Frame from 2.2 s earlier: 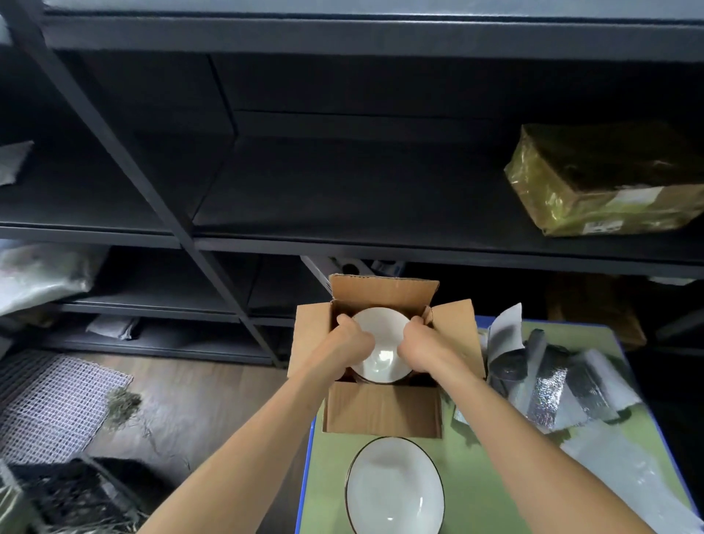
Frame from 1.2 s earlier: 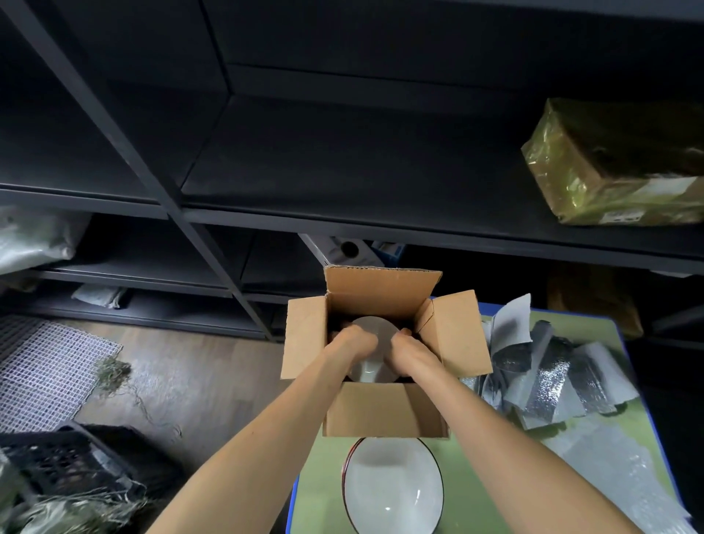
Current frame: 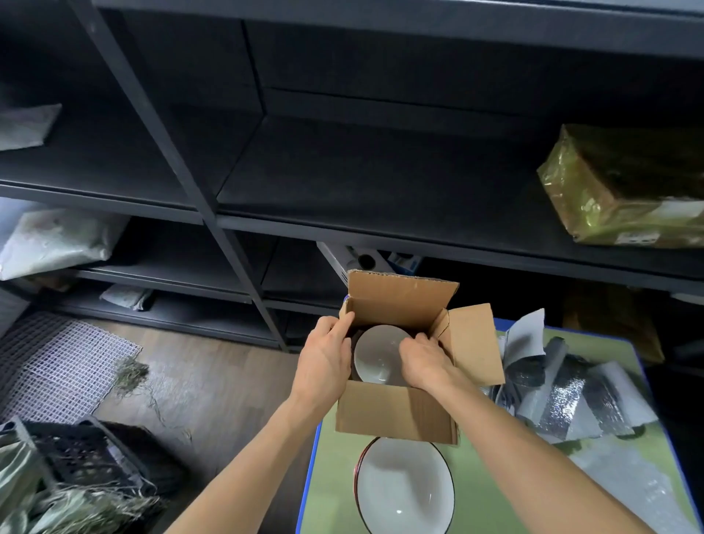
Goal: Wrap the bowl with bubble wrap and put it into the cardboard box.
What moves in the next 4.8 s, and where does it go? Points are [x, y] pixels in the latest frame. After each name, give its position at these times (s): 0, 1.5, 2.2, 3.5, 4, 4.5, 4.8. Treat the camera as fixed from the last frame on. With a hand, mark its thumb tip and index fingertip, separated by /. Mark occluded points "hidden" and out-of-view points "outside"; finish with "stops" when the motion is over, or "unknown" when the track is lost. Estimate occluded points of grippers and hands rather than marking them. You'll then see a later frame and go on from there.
white bowl with dark rim: [405, 487] [405, 487] [405, 487] [405, 487] [405, 487] [403, 489] [433, 506]
bubble wrap sheet: hidden [625, 525] [625, 525] [579, 476] [514, 460] [515, 467] [525, 481]
left hand: [345, 334]/[348, 307] [420, 453]/[427, 442] [608, 517]/[592, 480] [524, 470]/[526, 467] [389, 464]/[381, 459] [358, 467]/[362, 458] [386, 477]/[392, 463]
right hand: [419, 361]/[410, 349] [476, 467]/[464, 436] outside [616, 504]/[608, 497] [552, 482]/[582, 497] [550, 503]/[553, 495] [571, 521]/[564, 512]

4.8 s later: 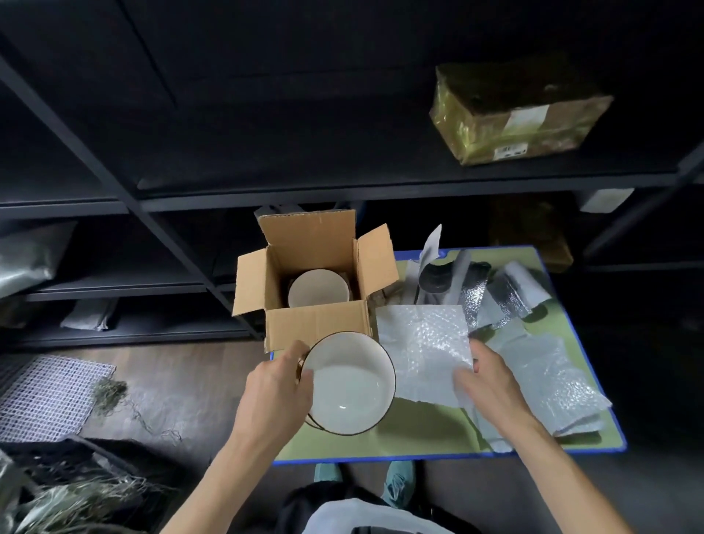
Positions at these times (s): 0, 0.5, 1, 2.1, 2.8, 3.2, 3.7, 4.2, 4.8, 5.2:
white bowl with dark rim: [348, 382] [434, 356] [440, 330] [315, 265] [322, 285] [323, 288] [322, 289] [310, 289] [316, 289] [317, 287]
bubble wrap sheet: [426, 352] [448, 404] [476, 370] [308, 301] hidden hidden hidden hidden hidden hidden
left hand: [304, 366]/[308, 356] [390, 338]/[394, 328] [406, 311]/[376, 313] [276, 249]/[275, 271] [309, 280]/[291, 271] [306, 286]/[294, 283] [305, 288]/[294, 272] [255, 271]/[261, 268] [268, 285]/[266, 273] [268, 285]/[266, 266]
right hand: [462, 371]/[455, 365] [470, 374]/[449, 353] [473, 334]/[450, 323] [345, 269]/[339, 265] [340, 293]/[355, 271] [341, 296]/[355, 268] [344, 289]/[344, 268] [290, 305]/[330, 263] [307, 306]/[328, 277] [295, 308]/[325, 281]

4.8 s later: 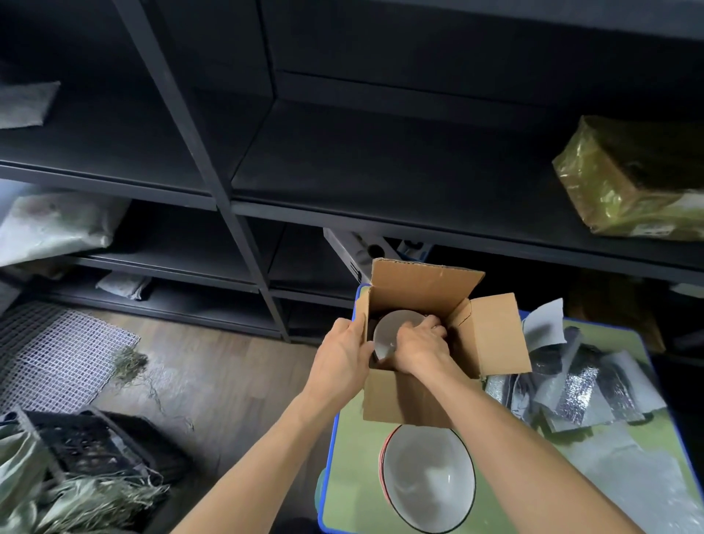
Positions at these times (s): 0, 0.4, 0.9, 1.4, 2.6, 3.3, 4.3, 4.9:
white bowl with dark rim: [396, 333] [397, 331] [405, 339] stops
bubble wrap sheet: hidden hidden hidden [645, 515] [645, 515] [653, 522] [656, 476] [536, 440]
left hand: [369, 336]/[365, 319] [369, 336]/[365, 311] [367, 336]/[361, 327] [392, 374]/[391, 352] [627, 505]/[614, 475] [609, 485]/[608, 461] [631, 442]/[602, 447] [459, 437]/[462, 441]
right hand: [392, 358]/[416, 327] [381, 358]/[413, 330] [415, 358]/[420, 347] [451, 389]/[444, 373] outside outside outside [576, 455]/[573, 457]

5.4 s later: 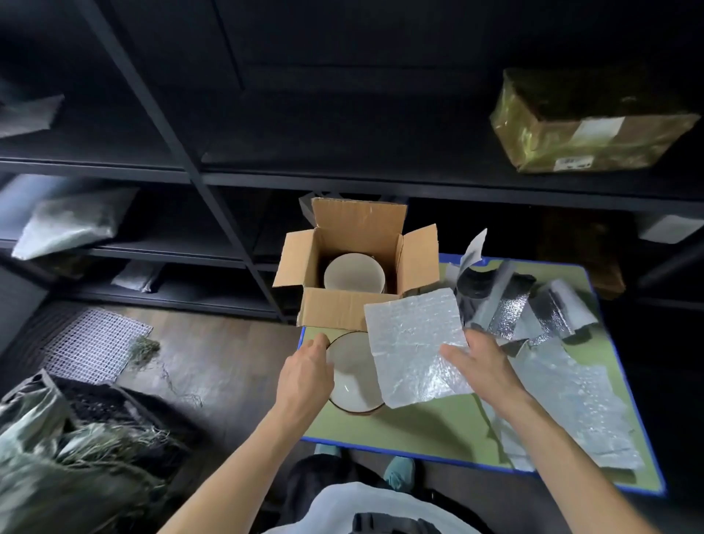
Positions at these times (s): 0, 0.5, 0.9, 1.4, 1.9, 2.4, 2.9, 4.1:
white bowl with dark rim: [356, 372] [360, 375] [422, 353] [470, 351] [475, 331] [413, 307] [348, 268] [357, 269]
bubble wrap sheet: [418, 347] [441, 334] [480, 346] [494, 405] [442, 374] [407, 356] [343, 312] hidden
left hand: [324, 359]/[322, 354] [318, 352]/[323, 349] [382, 327]/[390, 325] [424, 325]/[434, 324] [439, 289]/[435, 312] [389, 282]/[394, 300] [311, 249]/[329, 264] [342, 273]/[327, 252]
right hand: [442, 347]/[446, 355] [469, 333]/[466, 342] [475, 362]/[460, 355] [537, 333]/[486, 332] [505, 338]/[474, 325] [444, 294]/[424, 303] [379, 268]/[380, 290] [377, 282]/[390, 266]

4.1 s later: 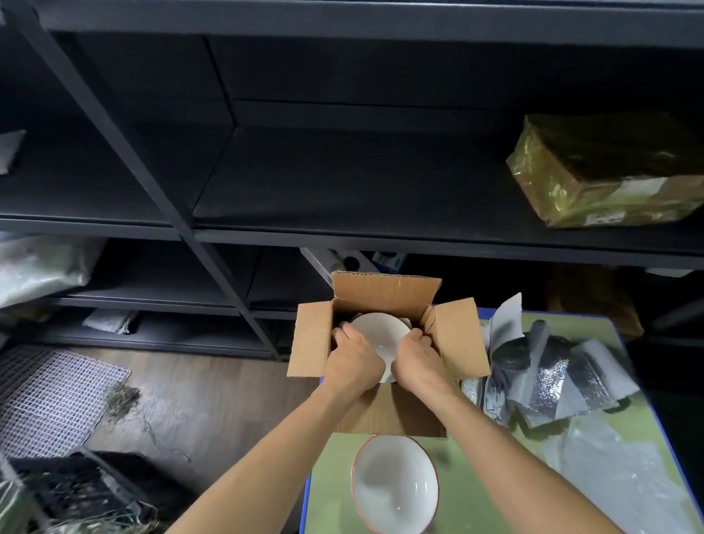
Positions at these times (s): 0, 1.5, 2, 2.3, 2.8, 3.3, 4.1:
white bowl with dark rim: [381, 344] [366, 338] [367, 339] [369, 340] [377, 349] [377, 349] [372, 338]
left hand: [367, 353]/[346, 324] [328, 337]/[322, 331] [331, 346]/[328, 332] [333, 348]/[328, 331] [334, 380]/[333, 360] [353, 388]/[356, 380] [349, 378]/[334, 363]
right hand: [406, 359]/[417, 337] [341, 367]/[379, 327] [342, 365]/[380, 332] [338, 365]/[376, 341] [389, 393]/[391, 378] [410, 401]/[406, 386] [348, 370]/[381, 342]

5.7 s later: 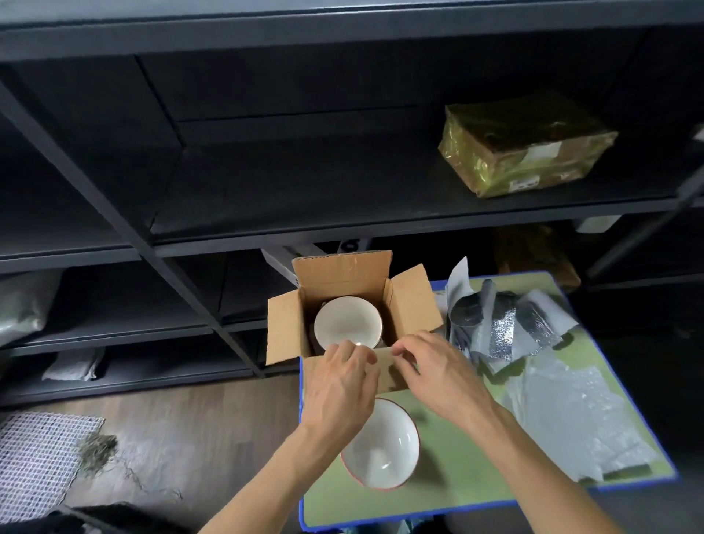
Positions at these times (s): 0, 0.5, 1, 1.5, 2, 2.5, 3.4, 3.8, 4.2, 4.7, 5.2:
white bowl with red rim: [381, 444] [381, 444] [381, 444] [381, 444] [381, 444] [393, 442] [418, 450] [483, 427] [501, 417] [490, 404] [415, 374]
bubble wrap sheet: hidden [599, 413] [599, 413] [575, 405] [524, 391] [467, 410] [475, 422] [546, 472] [560, 476] [496, 465] [415, 442]
left hand: [369, 366]/[369, 368] [487, 411]/[483, 392] [550, 410]/[525, 391] [515, 395]/[517, 383] [458, 396]/[458, 383] [383, 426]/[382, 407] [376, 433]/[377, 428] [441, 409]/[444, 401] [458, 398]/[462, 388] [465, 377]/[458, 374] [382, 350]/[371, 383]
right hand: [397, 352]/[393, 349] [508, 419]/[508, 394] [585, 446]/[587, 419] [582, 428]/[594, 407] [530, 398]/[532, 387] [483, 403]/[479, 392] [489, 424]/[478, 425] [510, 416]/[495, 422] [548, 396]/[508, 400] [525, 410]/[490, 389] [438, 366]/[422, 352]

